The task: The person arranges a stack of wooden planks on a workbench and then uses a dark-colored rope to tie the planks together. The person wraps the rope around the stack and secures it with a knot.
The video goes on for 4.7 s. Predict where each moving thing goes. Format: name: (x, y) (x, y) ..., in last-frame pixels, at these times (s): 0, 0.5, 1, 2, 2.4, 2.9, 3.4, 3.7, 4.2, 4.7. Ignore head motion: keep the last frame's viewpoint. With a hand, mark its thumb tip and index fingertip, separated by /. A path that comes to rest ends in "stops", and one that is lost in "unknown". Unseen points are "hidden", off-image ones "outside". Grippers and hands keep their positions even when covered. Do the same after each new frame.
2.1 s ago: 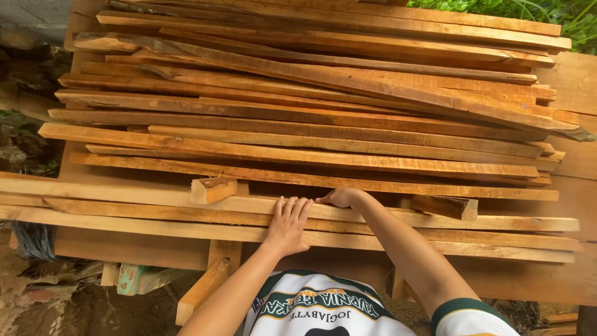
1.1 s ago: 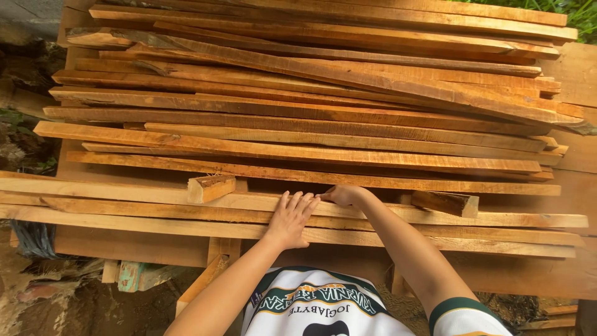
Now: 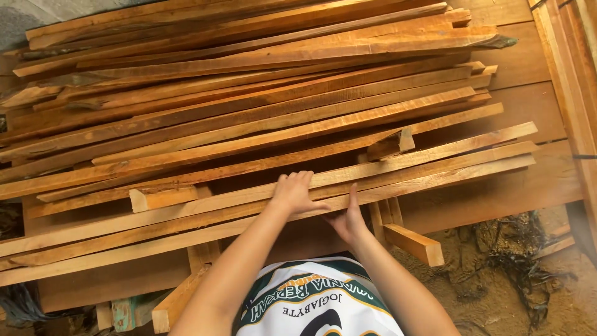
pale long wooden plank: (285, 187) (285, 185) (276, 192) (269, 191) (270, 198) (270, 194) (280, 193) stops
pale long wooden plank: (289, 213) (290, 211) (282, 218) (273, 220) (272, 226) (275, 221) (285, 219) stops
left hand: (331, 205)/(311, 174) (317, 216)/(311, 168) (275, 225)/(275, 232) (220, 214)/(241, 215) (223, 210)/(239, 221) (229, 209)/(248, 222) (246, 230)/(244, 233) (245, 229)/(242, 232) (247, 228)/(244, 233) (245, 236)/(233, 229)
right hand: (359, 176)/(336, 190) (354, 171)/(342, 183) (288, 200)/(286, 180) (254, 201)/(283, 188) (258, 204)/(283, 192) (269, 191)/(270, 178) (309, 223)/(303, 209) (308, 224)/(304, 210) (310, 222)/(304, 207) (309, 220)/(306, 214)

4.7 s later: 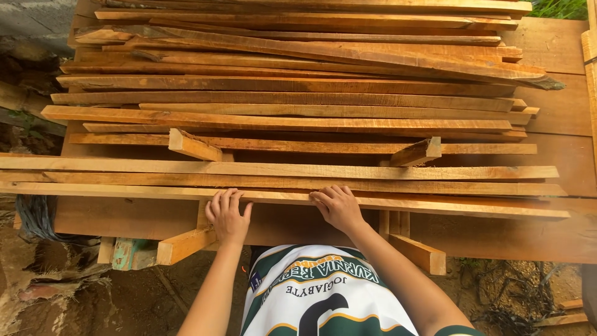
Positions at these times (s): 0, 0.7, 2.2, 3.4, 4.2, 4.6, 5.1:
pale long wooden plank: (295, 170) (295, 170) (292, 164) (296, 166) (302, 160) stops
left hand: (251, 205)/(242, 193) (253, 202)/(250, 192) (280, 200)/(275, 158) (288, 182)/(277, 162) (286, 179)/(278, 155) (287, 179)/(279, 157) (290, 204)/(281, 154)
right hand: (315, 202)/(314, 195) (314, 201)/(313, 193) (304, 172)/(311, 159) (307, 177)/(305, 162) (295, 167)/(298, 153) (295, 166)/(298, 153) (295, 164)/(305, 159)

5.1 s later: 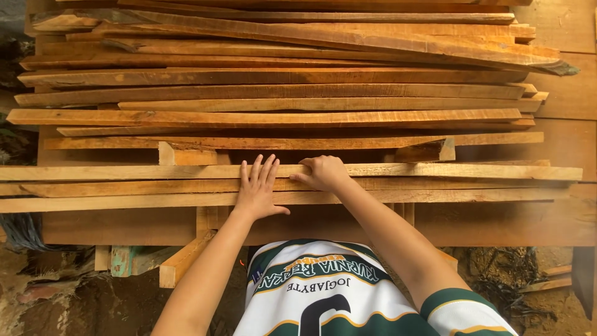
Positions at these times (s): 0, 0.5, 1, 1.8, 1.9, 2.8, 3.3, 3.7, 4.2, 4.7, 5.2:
pale long wooden plank: (298, 171) (298, 171) (298, 171) (252, 168) (243, 168) (254, 168) (269, 171) (235, 167) (241, 166) (230, 166) (231, 166)
pale long wooden plank: (291, 198) (291, 198) (291, 198) (251, 195) (248, 194) (257, 195) (267, 196) (266, 194) (263, 193) (265, 191) (268, 194)
left hand: (289, 213)/(276, 161) (279, 208)/(277, 163) (289, 201)/(271, 164) (139, 180)/(141, 201) (142, 182)/(142, 203) (160, 179)/(171, 189) (171, 184)/(177, 189) (171, 184)/(176, 188) (169, 183)/(174, 186) (167, 183)/(179, 191) (172, 189)/(185, 198)
right hand: (293, 175)/(303, 166) (290, 179)/(315, 171) (292, 167)/(293, 160) (144, 176)/(178, 168) (135, 173)/(173, 165) (163, 164)/(180, 163) (173, 163)/(185, 167) (125, 169)/(145, 170) (138, 169)/(153, 167) (123, 178)/(166, 166) (136, 183)/(178, 168)

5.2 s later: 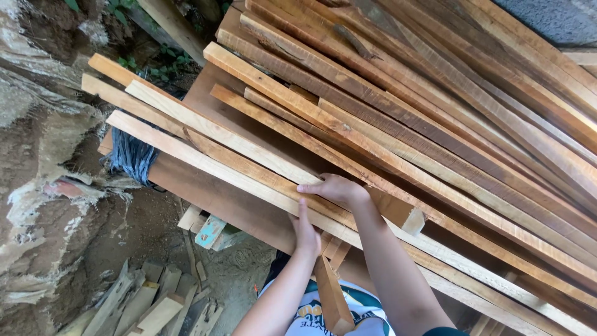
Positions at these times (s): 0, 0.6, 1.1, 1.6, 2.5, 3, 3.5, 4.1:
pale long wooden plank: (403, 233) (408, 235) (407, 238) (406, 241) (459, 286) (464, 291) (405, 255) (397, 246)
pale long wooden plank: (380, 251) (383, 254) (382, 256) (379, 255) (417, 290) (420, 295) (374, 268) (370, 261)
left hand: (303, 200)/(294, 205) (310, 194)/(303, 197) (309, 202)/(303, 203) (311, 198)/(303, 200) (347, 260)/(385, 231) (362, 262)/(377, 231) (266, 184)/(251, 189) (147, 175)/(147, 173)
right hand: (296, 190)/(319, 182) (299, 190)/(319, 182) (298, 191)/(320, 184) (299, 189)/(320, 180) (391, 287)/(417, 243) (386, 277)/(394, 259) (286, 183)/(307, 174) (174, 198)/(179, 191)

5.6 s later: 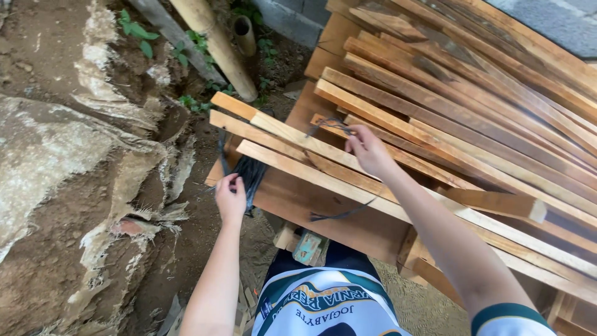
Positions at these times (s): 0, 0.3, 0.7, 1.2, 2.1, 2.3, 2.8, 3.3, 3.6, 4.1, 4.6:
dark plastic rope: (359, 159) (428, 192) (425, 194) (421, 216) (409, 226) (403, 220) (403, 198) (421, 202) (416, 191) (416, 195) (419, 185)
left hand: (241, 180)/(238, 176) (294, 194)/(295, 196) (344, 204)/(354, 203) (365, 214)/(375, 208) (365, 222)/(373, 224) (366, 222)/(374, 225) (406, 240)/(387, 241) (424, 217)/(423, 218) (415, 196)/(417, 191) (421, 213)/(422, 222) (439, 214)/(430, 223)
right hand: (352, 139)/(345, 129) (407, 166)/(405, 165) (389, 162)/(395, 175) (398, 176)/(398, 182) (440, 221)/(422, 212) (428, 215)/(428, 211) (422, 192)/(417, 192) (427, 183)/(420, 197) (432, 193)/(421, 179) (418, 188)/(412, 189) (417, 189)/(413, 192)

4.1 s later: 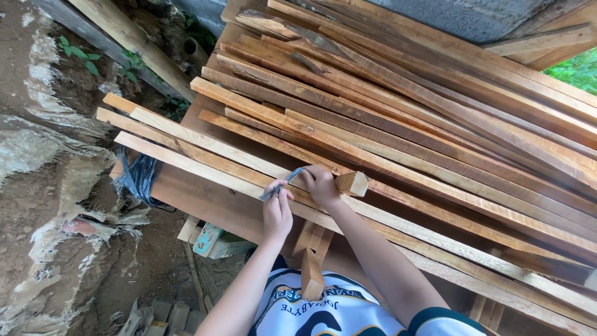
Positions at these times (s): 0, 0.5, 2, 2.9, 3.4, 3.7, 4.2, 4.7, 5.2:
dark plastic rope: (291, 177) (291, 167) (300, 185) stops
left hand: (284, 191)/(292, 202) (298, 191)/(297, 202) (291, 178)/(287, 183) (297, 175)/(299, 177) (300, 177)/(301, 177) (302, 179)/(302, 175) (306, 186)/(308, 178) (302, 179)/(302, 183) (305, 185)/(307, 184)
right hand: (302, 172)/(297, 173) (299, 173)/(298, 177) (304, 167)/(307, 181) (310, 164)/(306, 172) (312, 164)/(308, 171) (314, 163)/(309, 171) stops

